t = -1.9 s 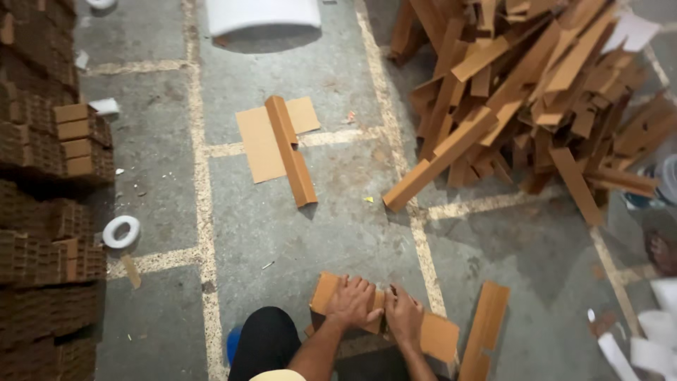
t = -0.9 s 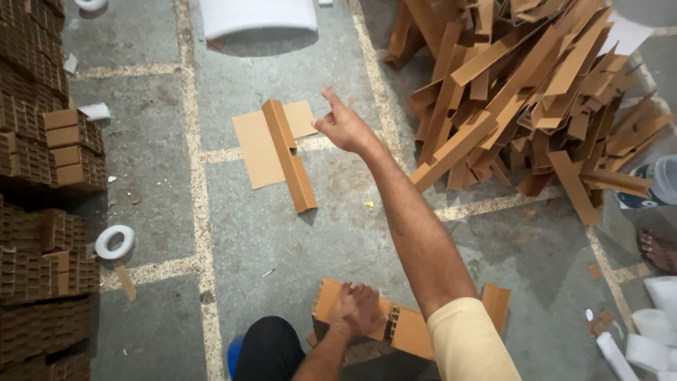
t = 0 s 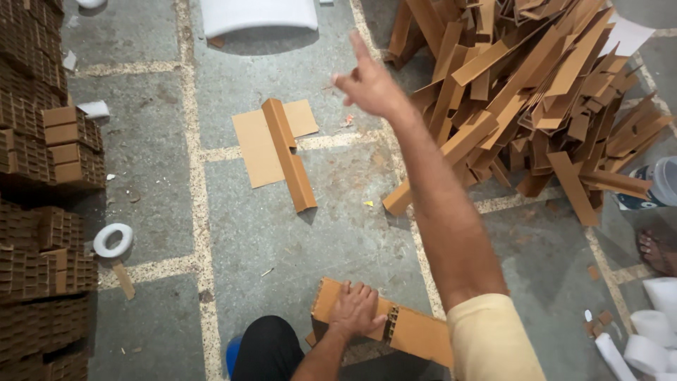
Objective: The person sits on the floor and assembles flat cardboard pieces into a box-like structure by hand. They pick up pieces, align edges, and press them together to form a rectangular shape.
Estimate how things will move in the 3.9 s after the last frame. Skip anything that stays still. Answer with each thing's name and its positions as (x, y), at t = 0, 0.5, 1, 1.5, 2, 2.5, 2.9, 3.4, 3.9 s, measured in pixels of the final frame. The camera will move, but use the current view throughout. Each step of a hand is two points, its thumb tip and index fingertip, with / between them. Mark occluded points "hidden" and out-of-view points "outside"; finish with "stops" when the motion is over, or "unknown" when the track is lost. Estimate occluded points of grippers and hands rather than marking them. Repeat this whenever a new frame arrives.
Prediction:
long brown cardboard channel: (494, 342) (494, 342) (494, 342) (494, 342) (494, 342) (494, 342) (494, 342) (494, 342) (507, 360)
left hand: (383, 319)/(371, 297) (384, 318)/(371, 293) (387, 317)/(374, 293) (385, 312)/(376, 291) (382, 314)/(373, 294) (376, 311)/(371, 281) (379, 313)/(371, 288) (378, 316)/(370, 294) (380, 326)/(371, 302)
right hand: (334, 78)/(354, 30) (350, 200)/(360, 171) (400, 315)/(408, 304) (390, 315)/(402, 302) (387, 318)/(401, 307) (383, 318)/(394, 307) (383, 316)/(397, 304) (384, 318)/(397, 306) (477, 340)/(500, 339)

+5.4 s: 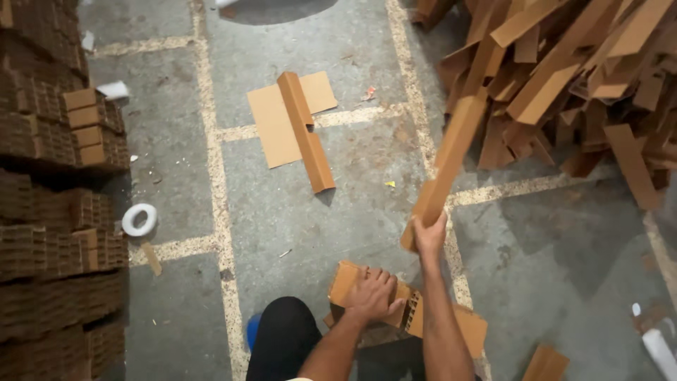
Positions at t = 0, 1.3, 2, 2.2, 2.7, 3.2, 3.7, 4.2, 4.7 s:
notched cardboard channel: (306, 131) (260, 201) (259, 210) stops
notched cardboard channel: (444, 169) (300, 208) (333, 220) (341, 224) (341, 226) (343, 224) (361, 220) (410, 201) (378, 193)
notched cardboard channel: outside outside outside outside outside outside outside outside (630, 282)
flat tan cardboard sheet: (292, 98) (253, 141) (245, 169) stops
flat tan cardboard sheet: (279, 144) (268, 176) (237, 225) stops
left hand: (402, 303)/(390, 280) (397, 303)/(390, 286) (398, 300)/(396, 279) (397, 301)/(395, 282) (398, 301)/(395, 283) (397, 297)/(396, 280) (399, 297)/(394, 275) (407, 299)/(399, 276) (408, 293)/(399, 268)
right hand: (414, 216)/(438, 206) (327, 230)/(324, 214) (355, 262)/(357, 231) (361, 269)/(366, 239) (362, 268)/(366, 239) (361, 267)/(368, 235) (379, 270)/(398, 241) (437, 248)/(459, 221) (556, 268)/(574, 246)

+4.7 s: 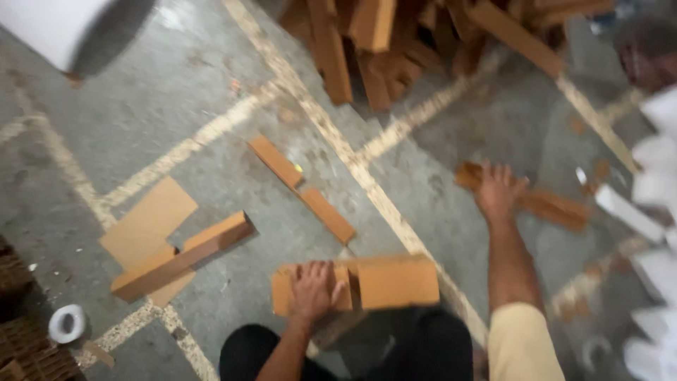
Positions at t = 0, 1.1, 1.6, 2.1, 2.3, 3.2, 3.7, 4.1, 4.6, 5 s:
notched cardboard channel: (523, 197) outside outside hidden hidden hidden outside outside outside (211, 380)
left hand: (343, 284)/(328, 262) outside/(293, 304) outside outside outside outside outside outside outside/(296, 369) (301, 317)/(297, 306)
right hand: (479, 192)/(488, 165) (310, 370)/(339, 321) outside outside outside outside outside outside outside (309, 362)/(335, 319)

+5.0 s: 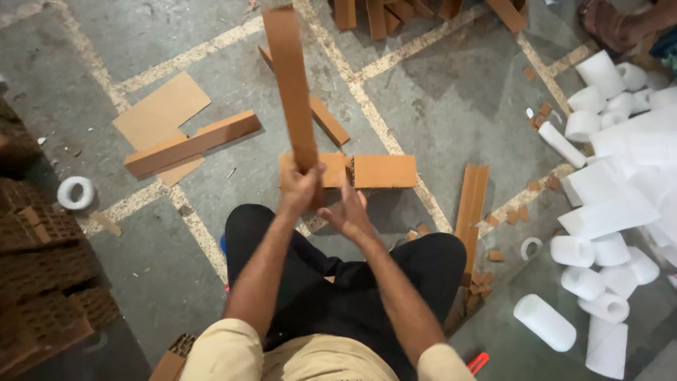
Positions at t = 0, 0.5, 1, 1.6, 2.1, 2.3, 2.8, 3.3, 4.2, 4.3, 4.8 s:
stack of nested cardboard channels: (348, 171) (348, 171) (348, 171) (348, 171) (348, 171) (348, 171) (357, 186) (356, 193) (355, 189) (356, 170) (358, 172)
notched cardboard channel: (295, 104) (333, 123) (357, 157) (355, 156) (356, 164) (359, 172) (353, 172) (354, 179) (355, 173) (356, 151) (358, 155)
left hand: (323, 163)/(318, 159) (312, 153)/(306, 127) (340, 174)/(349, 153) (339, 193)/(344, 151) (339, 189)/(346, 160) (339, 199)/(346, 168) (289, 158)/(271, 164) (292, 165)/(287, 176) (291, 158)/(285, 162) (292, 155)/(284, 150) (328, 161)/(325, 141)
right hand: (324, 210)/(346, 179) (372, 199)/(378, 162) (365, 203)/(384, 165) (367, 200)/(367, 157) (369, 195)/(377, 167) (416, 164)/(428, 166) (415, 176)/(414, 181) (416, 178)/(418, 178) (421, 177)/(419, 177) (425, 179)/(429, 172) (416, 187)/(421, 178)

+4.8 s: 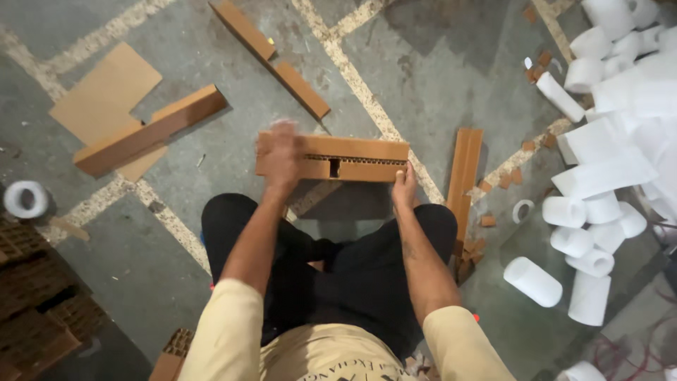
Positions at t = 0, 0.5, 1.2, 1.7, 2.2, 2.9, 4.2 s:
left hand: (299, 153)/(294, 130) (329, 149)/(323, 134) (334, 140)/(323, 134) (326, 155)/(316, 149) (333, 145)/(324, 139) (319, 146)/(307, 135) (333, 145)/(326, 135)
right hand: (400, 169)/(407, 157) (349, 149)/(360, 132) (341, 145)/(345, 138) (373, 157)/(377, 153) (338, 147)/(342, 140) (333, 145)/(338, 137) (342, 140)/(348, 138)

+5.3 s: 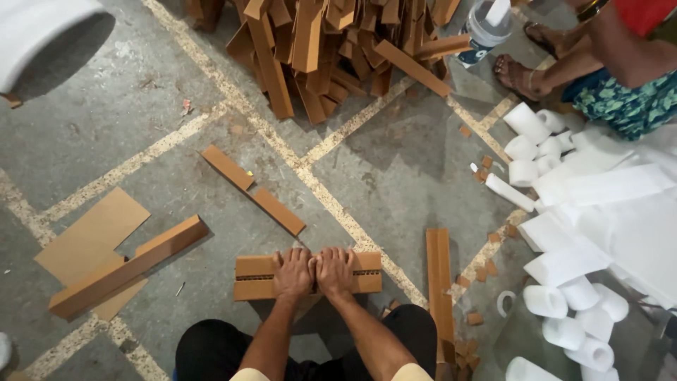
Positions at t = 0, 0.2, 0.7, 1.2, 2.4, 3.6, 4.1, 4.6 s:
left hand: (313, 259)/(306, 253) (311, 259)/(306, 254) (313, 257)/(307, 251) (313, 255)/(310, 249) (269, 245)/(260, 240) (307, 249)/(299, 243) (307, 252)/(301, 248) (266, 257)/(260, 247)
right hand: (316, 256)/(321, 253) (318, 264)/(325, 254) (338, 259)/(352, 244) (320, 255)/(324, 248) (320, 247)/(324, 241) (350, 251)/(358, 240) (312, 255)/(321, 248) (317, 255)/(322, 248)

